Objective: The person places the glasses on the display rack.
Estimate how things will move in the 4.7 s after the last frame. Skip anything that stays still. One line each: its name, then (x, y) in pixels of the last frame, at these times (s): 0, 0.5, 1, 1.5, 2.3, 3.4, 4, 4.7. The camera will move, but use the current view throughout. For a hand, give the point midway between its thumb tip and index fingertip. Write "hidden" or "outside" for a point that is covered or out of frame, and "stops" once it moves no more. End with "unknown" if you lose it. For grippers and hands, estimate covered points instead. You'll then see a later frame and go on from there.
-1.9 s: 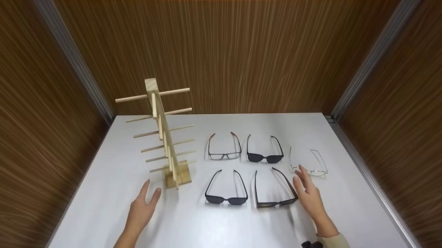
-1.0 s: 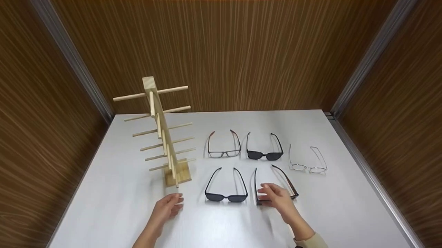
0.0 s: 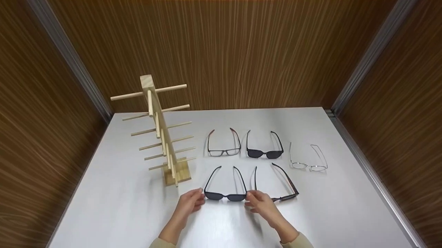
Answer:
black sunglasses: (225, 196) (222, 197) (222, 196) (219, 197) (205, 197) (186, 195) (181, 195) (176, 186)
left hand: (206, 188) (209, 188) (209, 189) (205, 191) (191, 192) (171, 192) (166, 193) (160, 184)
right hand: (251, 191) (244, 192) (244, 191) (241, 188) (229, 185) (209, 181) (203, 179) (198, 171)

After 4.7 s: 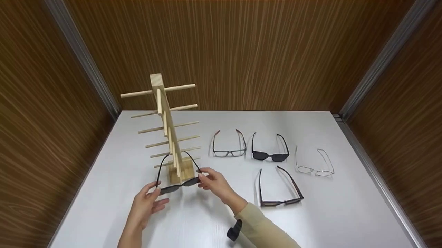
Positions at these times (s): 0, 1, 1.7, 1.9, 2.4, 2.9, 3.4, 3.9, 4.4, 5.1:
left hand: (165, 182) (164, 177) (163, 188) (164, 191) (176, 196) (187, 196) (199, 195) (217, 194) (233, 192) (254, 193)
right hand: (203, 171) (202, 170) (209, 173) (213, 173) (221, 176) (229, 177) (244, 181) (262, 181) (291, 182) (315, 186)

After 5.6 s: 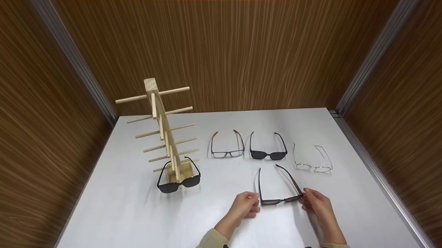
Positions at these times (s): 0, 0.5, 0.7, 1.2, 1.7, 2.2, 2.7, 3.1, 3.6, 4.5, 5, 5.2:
brown-tinted sunglasses: (283, 200) (283, 201) (283, 202) (282, 199) (279, 196) (271, 193) (264, 191) (257, 188) (246, 183) (223, 183) (212, 187) (208, 188)
left hand: (262, 193) (266, 196) (267, 199) (268, 194) (265, 190) (257, 186) (249, 184) (242, 181) (230, 178) (205, 179) (194, 184) (189, 185)
right hand: (307, 186) (305, 190) (304, 192) (303, 193) (300, 189) (294, 187) (286, 185) (280, 181) (269, 174) (246, 171) (236, 173) (231, 174)

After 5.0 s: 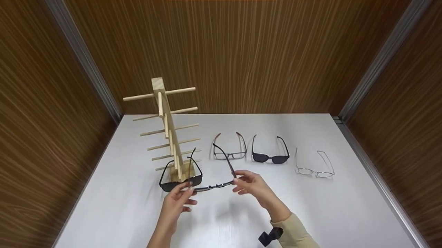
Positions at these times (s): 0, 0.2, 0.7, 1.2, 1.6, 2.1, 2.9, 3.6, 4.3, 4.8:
brown-tinted sunglasses: (213, 187) (209, 187) (199, 190) (191, 189) (186, 187) (182, 180) (179, 174) stops
left hand: (196, 183) (191, 184) (182, 188) (173, 188) (168, 186) (165, 177) (162, 172) (161, 173) (157, 180) (166, 188)
right hand: (238, 175) (233, 175) (223, 177) (215, 175) (210, 173) (206, 165) (202, 163) (203, 165) (212, 166) (218, 166)

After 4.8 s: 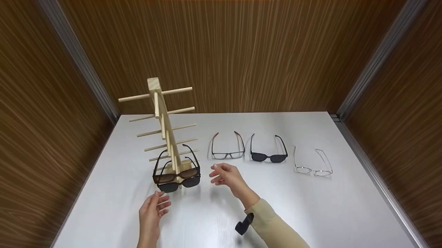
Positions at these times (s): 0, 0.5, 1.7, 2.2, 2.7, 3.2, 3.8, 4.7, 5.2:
left hand: (164, 189) (179, 192) (213, 186) (222, 178) (223, 168) (219, 161) (216, 154) (219, 152) (219, 154)
right hand: (216, 166) (222, 169) (236, 171) (244, 165) (249, 161) (250, 158) (249, 155) (245, 151) (244, 154)

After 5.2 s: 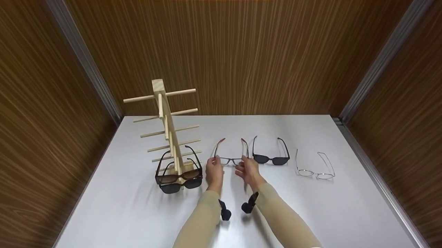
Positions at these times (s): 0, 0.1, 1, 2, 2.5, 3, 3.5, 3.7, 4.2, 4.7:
clear eyeglasses with orange-tipped arms: (230, 159) (231, 159) (231, 162) (240, 164) (241, 167) (234, 169) (230, 171) (226, 173) (215, 178) (204, 182)
left hand: (221, 155) (222, 156) (221, 155) (227, 158) (228, 160) (223, 163) (215, 166) (212, 168) (199, 175) (187, 181)
right hand: (246, 156) (246, 157) (248, 158) (258, 159) (261, 160) (258, 161) (252, 161) (249, 162) (238, 163) (226, 166)

